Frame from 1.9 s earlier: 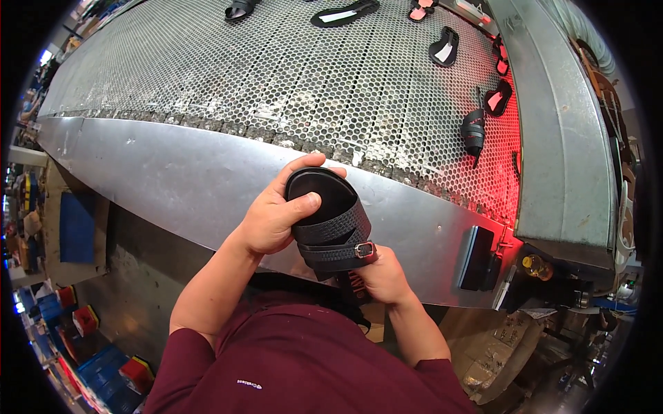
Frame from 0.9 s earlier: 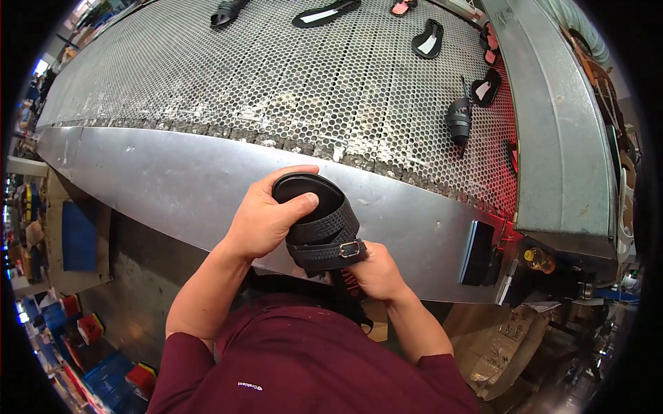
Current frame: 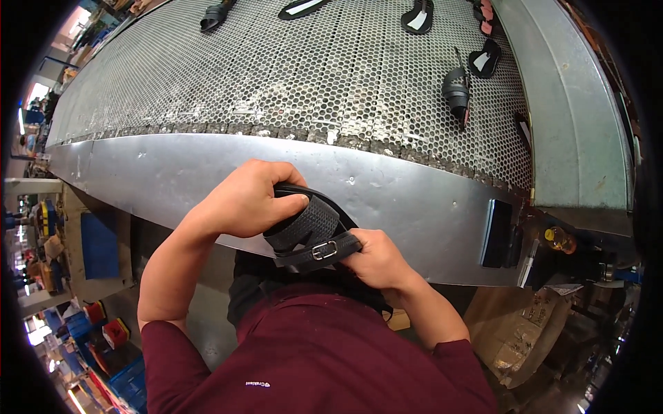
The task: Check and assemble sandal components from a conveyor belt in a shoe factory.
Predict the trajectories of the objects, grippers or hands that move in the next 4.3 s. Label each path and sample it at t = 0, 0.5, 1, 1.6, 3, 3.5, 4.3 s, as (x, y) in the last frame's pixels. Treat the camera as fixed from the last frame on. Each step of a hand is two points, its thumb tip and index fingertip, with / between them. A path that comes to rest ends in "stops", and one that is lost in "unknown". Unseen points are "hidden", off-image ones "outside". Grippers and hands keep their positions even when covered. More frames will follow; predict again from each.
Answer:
black buckled slide sandal: (313, 234) (335, 214) (346, 221) (338, 228) (377, 236) (383, 237) (394, 239)
left hand: (302, 201)/(298, 194) (299, 193)/(303, 186) (310, 199)/(312, 203) (277, 186)/(285, 192) (382, 259)/(410, 230) (388, 258)/(415, 231) (400, 261)/(427, 235)
right hand: (337, 252)/(335, 251) (354, 240)/(348, 240) (367, 244)/(357, 241) (382, 244)/(382, 240) (397, 265)/(406, 232) (402, 263)/(412, 232) (416, 271)/(432, 238)

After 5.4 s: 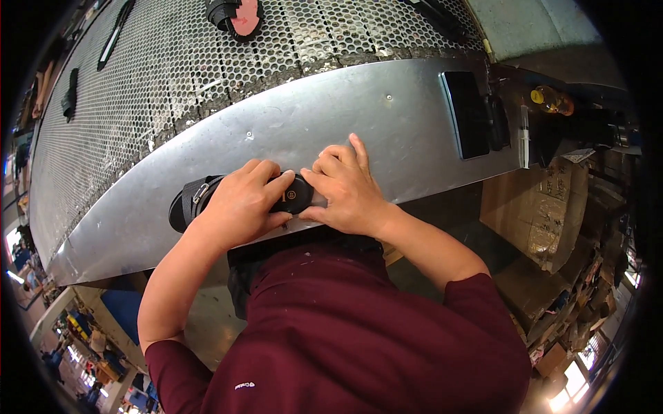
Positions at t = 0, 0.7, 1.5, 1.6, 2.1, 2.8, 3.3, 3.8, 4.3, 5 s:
black buckled slide sandal: (254, 199) (268, 194) (296, 195) (305, 190) (318, 179) (338, 176) (350, 155) (319, 150) (143, 42) (122, 31)
black outsole with white strip: (433, 16) (433, 16) (433, 16) (433, 16) (433, 16) (433, 16) (433, 16) (433, 16) (433, 16) (391, 19)
left hand: (280, 219)/(293, 175) (292, 213)/(305, 172) (297, 169)/(289, 151) (288, 162)/(288, 144) (287, 140)/(292, 127) (317, 163)/(322, 160) (355, 212)/(353, 193) (323, 193)/(325, 177) (151, 68)/(160, 75) (210, 60)/(218, 60)
right hand: (308, 217)/(305, 174) (317, 194)/(319, 172) (311, 161)/(302, 139) (311, 153)/(302, 128) (312, 167)/(302, 154) (344, 185)/(327, 171) (353, 165)/(341, 156) (358, 137)/(345, 131) (376, 126)/(369, 106) (415, 55)/(427, 31)

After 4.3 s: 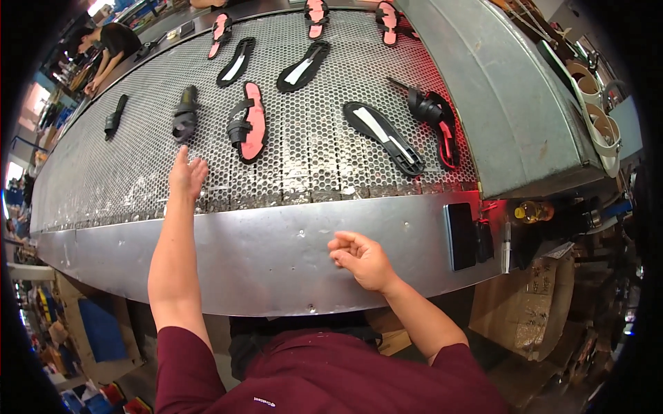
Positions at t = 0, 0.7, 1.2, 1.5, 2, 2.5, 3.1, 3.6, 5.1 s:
black buckled slide sandal: (185, 116) (173, 94) stops
black strapped sandal upper with pink underside: (248, 122) (249, 146) (292, 274) (319, 279) (340, 268) (393, 239) (371, 257) (372, 261) (390, 267)
black outsole with white strip: (384, 137) (366, 161) (314, 232) (314, 232) (314, 232) (339, 245) (334, 240) (361, 258) (373, 264)
left hand: (185, 147)/(190, 152) (229, 166)/(234, 167) (252, 258)/(258, 241) (284, 260)/(290, 246) (291, 254)/(300, 239) (305, 227)/(285, 211) (316, 236)/(310, 188) (343, 240)/(330, 200) (364, 247)/(357, 231)
right hand: (337, 250)/(337, 233) (384, 191)/(398, 169) (340, 292)/(339, 246) (366, 280)/(344, 257) (390, 265)/(371, 244) (399, 256)/(392, 250) (384, 273)/(377, 271) (383, 280)/(376, 276) (390, 278)/(386, 276)

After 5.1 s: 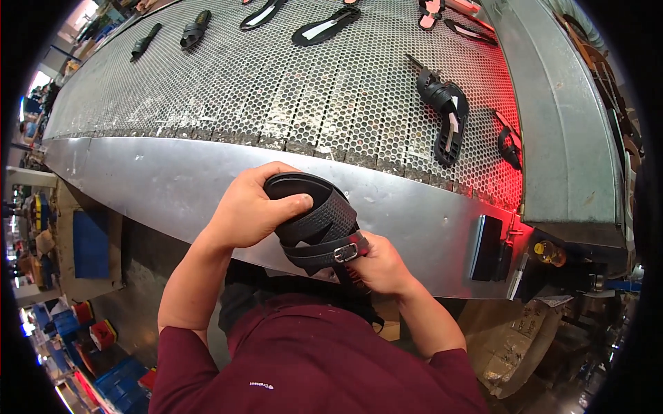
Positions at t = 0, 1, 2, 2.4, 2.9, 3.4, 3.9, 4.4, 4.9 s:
black strapped sandal upper with pink underside: (321, 230) (328, 243) (358, 234) (369, 238) (373, 242) (379, 242) (390, 246) (396, 245) (402, 247)
black outsole with white strip: (319, 228) (329, 241) (357, 235) (368, 239) (370, 243) (375, 245) (386, 248) (391, 247) (398, 249)
left hand: (305, 201)/(306, 183) (311, 209)/(315, 195) (319, 189)/(320, 199) (318, 202)/(328, 196) (310, 207)/(322, 199) (354, 258)/(367, 225) (395, 270)/(420, 243) (400, 265)/(421, 241) (407, 266)/(428, 243)
right hand: (337, 252)/(334, 248) (349, 261)/(346, 256) (381, 248)/(376, 247) (393, 252)/(390, 252) (398, 252)/(389, 249) (413, 260)/(415, 247) (412, 278)/(427, 244) (416, 275)/(430, 246) (420, 276)/(434, 246)

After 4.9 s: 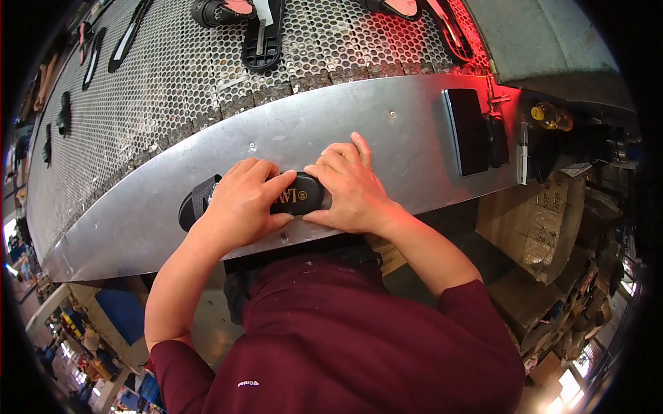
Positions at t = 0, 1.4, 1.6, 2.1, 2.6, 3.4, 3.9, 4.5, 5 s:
black strapped sandal upper with pink underside: (259, 197) (295, 196) (304, 199) (320, 200) (340, 171) (296, 168) (146, 19) stops
black outsole with white strip: (259, 200) (294, 198) (303, 201) (320, 199) (340, 171) (296, 168) (147, 21) stops
black strapped sandal upper with pink underside: (222, 10) (222, 10) (222, 10) (222, 10) (222, 10) (222, 10) (222, 10) (197, 25) (303, 158)
left hand: (280, 213)/(290, 175) (318, 199)/(315, 151) (321, 191)/(305, 144) (308, 168)/(307, 157) (306, 174)/(316, 155) (313, 206)/(311, 187) (180, 64)/(160, 68) (167, 56)/(167, 35) (221, 204)/(200, 208)
right hand: (311, 215)/(309, 172) (340, 188)/(351, 158) (334, 175)/(335, 145) (328, 153)/(317, 135) (337, 163)/(323, 156) (363, 138)/(350, 133) (368, 152)/(362, 137) (386, 142)/(385, 115) (375, 124)/(364, 98)

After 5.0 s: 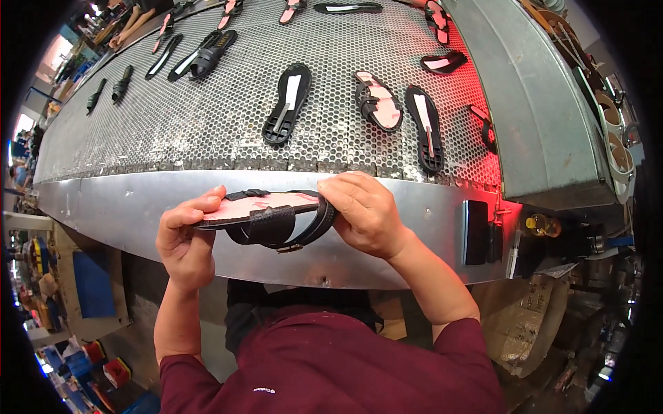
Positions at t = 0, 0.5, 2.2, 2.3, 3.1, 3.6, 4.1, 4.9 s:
black strapped sandal upper with pink underside: (267, 213) (302, 232) (388, 221) (387, 220) (375, 234) (381, 234) (387, 236) (394, 236)
black outsole with white strip: (287, 105) (287, 105) (341, 214) (342, 212) (374, 232) (382, 233) (389, 234) (398, 234)
left hand: (211, 222)/(199, 215) (242, 222)/(242, 201) (308, 166)/(309, 167) (307, 162)/(313, 164) (357, 208)/(347, 169) (367, 208)/(356, 172) (374, 207)/(371, 178) (387, 211)/(389, 202)
right hand: (330, 207)/(320, 186) (347, 240)/(337, 222) (398, 243)/(385, 244) (398, 243)/(385, 245) (387, 258)/(379, 258) (393, 258)/(384, 257) (398, 257)/(390, 258) (406, 254)/(397, 257)

